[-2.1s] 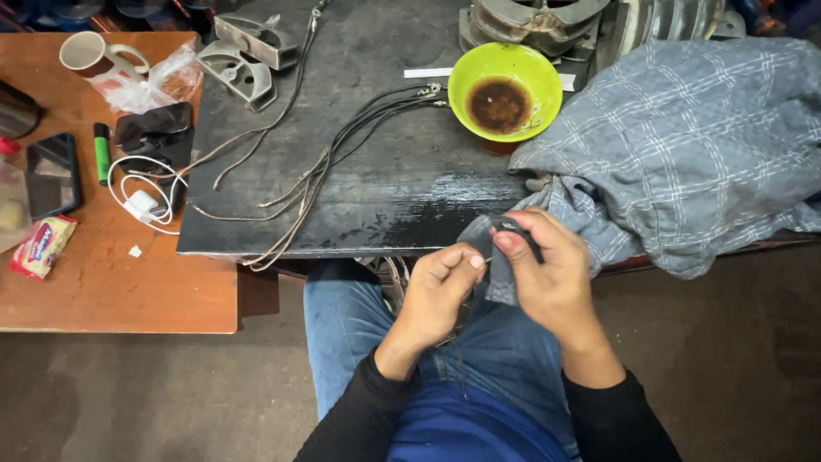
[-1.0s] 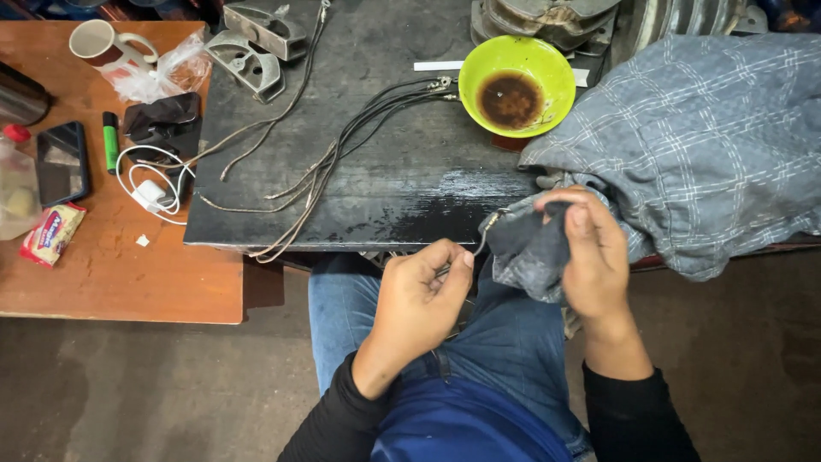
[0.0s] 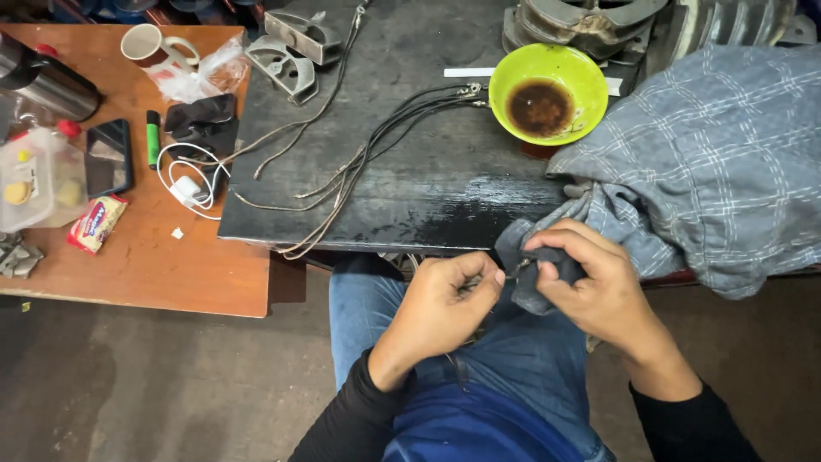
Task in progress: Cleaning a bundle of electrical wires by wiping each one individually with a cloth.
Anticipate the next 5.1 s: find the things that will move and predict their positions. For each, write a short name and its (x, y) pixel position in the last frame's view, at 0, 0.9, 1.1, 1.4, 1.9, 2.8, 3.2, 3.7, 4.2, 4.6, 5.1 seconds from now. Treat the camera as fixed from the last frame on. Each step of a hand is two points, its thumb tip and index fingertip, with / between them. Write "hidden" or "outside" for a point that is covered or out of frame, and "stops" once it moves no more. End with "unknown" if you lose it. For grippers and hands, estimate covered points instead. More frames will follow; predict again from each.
thin wire with ring terminal: (488, 280) (484, 288) (485, 289) (493, 302) (491, 307) (494, 289) (488, 286) (499, 283) (481, 292) (492, 299) (510, 306)
small dark gray wiping cloth: (534, 266) (563, 272) (551, 268) (547, 270) (530, 270) (536, 274) (527, 272) (528, 279) (523, 268) (529, 280) (547, 289)
left hand: (495, 278)/(496, 294) (494, 283)/(477, 313) (494, 288)/(496, 312) (507, 301)/(500, 322) (506, 303)/(497, 318) (494, 278)/(508, 294) (486, 266)/(503, 284) (499, 277)/(511, 294) (486, 263)/(496, 291) (509, 269)/(516, 295) (507, 305)/(516, 293)
right hand: (534, 258)/(528, 243) (603, 248)/(570, 229) (580, 250)/(559, 226) (544, 261)/(543, 237) (539, 264)/(543, 280) (522, 271)/(519, 248) (502, 258)/(503, 248) (520, 263)/(502, 261) (533, 262)/(531, 231) (542, 257)/(522, 255) (574, 311)/(578, 298)

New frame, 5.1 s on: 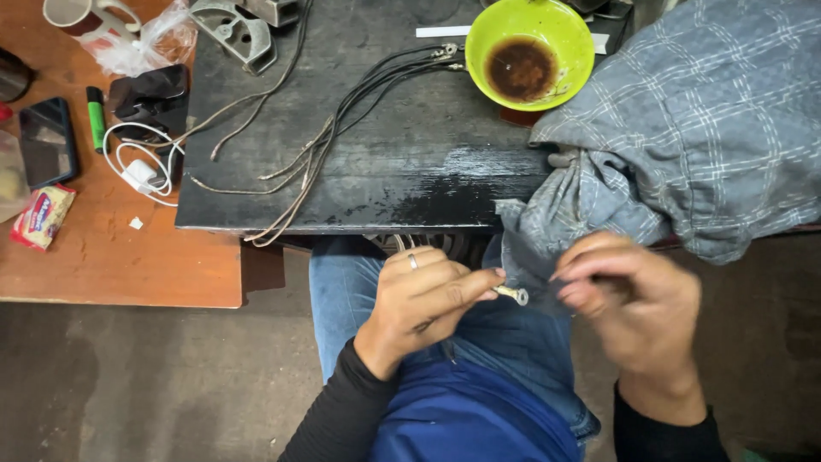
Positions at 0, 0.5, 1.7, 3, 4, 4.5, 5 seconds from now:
thin wire with ring terminal: (495, 290) (503, 293) (492, 248) (506, 268) (457, 251) (468, 235) (458, 194)
small dark gray wiping cloth: (534, 269) (523, 286) (533, 261) (533, 245) (504, 245) (531, 225) (494, 218)
left hand: (492, 289)/(501, 276) (499, 291)/(506, 280) (490, 264)/(493, 248) (503, 283)/(512, 273) (439, 250)/(481, 228) (422, 207)/(480, 179) (438, 161)/(449, 157)
right hand: (562, 292)/(566, 277) (543, 286)/(518, 283) (583, 284)/(592, 227) (563, 201)/(537, 218) (492, 276)/(488, 264) (550, 195)/(539, 176) (475, 222)/(480, 207)

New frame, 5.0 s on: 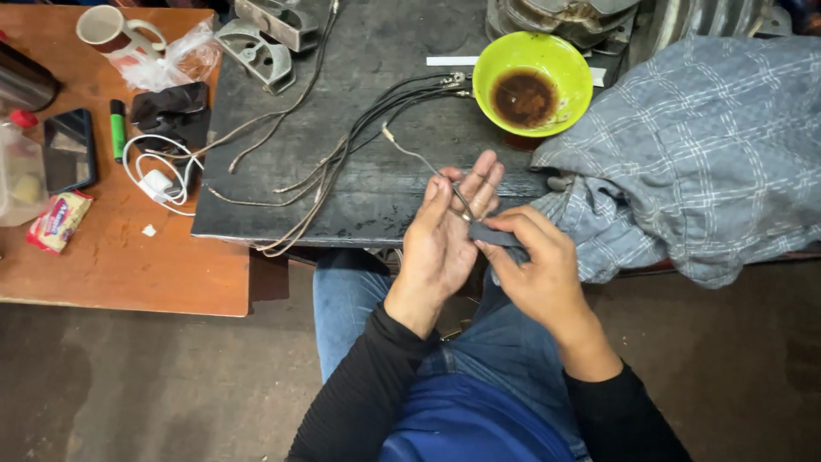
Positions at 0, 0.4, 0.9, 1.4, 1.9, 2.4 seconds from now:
thin wire with ring terminal: (464, 212) (457, 199) (453, 187) (454, 178) (471, 210) (473, 211)
small dark gray wiping cloth: (498, 236) (483, 218) (473, 203) (473, 201) (494, 242) (563, 237)
left hand: (446, 180)/(456, 177) (442, 176)/(460, 180) (444, 175)/(460, 180) (451, 169)/(461, 185) (441, 162)/(458, 165) (442, 157)/(466, 139)
right hand: (480, 239)/(485, 225) (473, 222)/(475, 212) (467, 202)/(467, 196) (473, 202)/(472, 198) (499, 246)/(491, 238) (625, 205)/(618, 185)

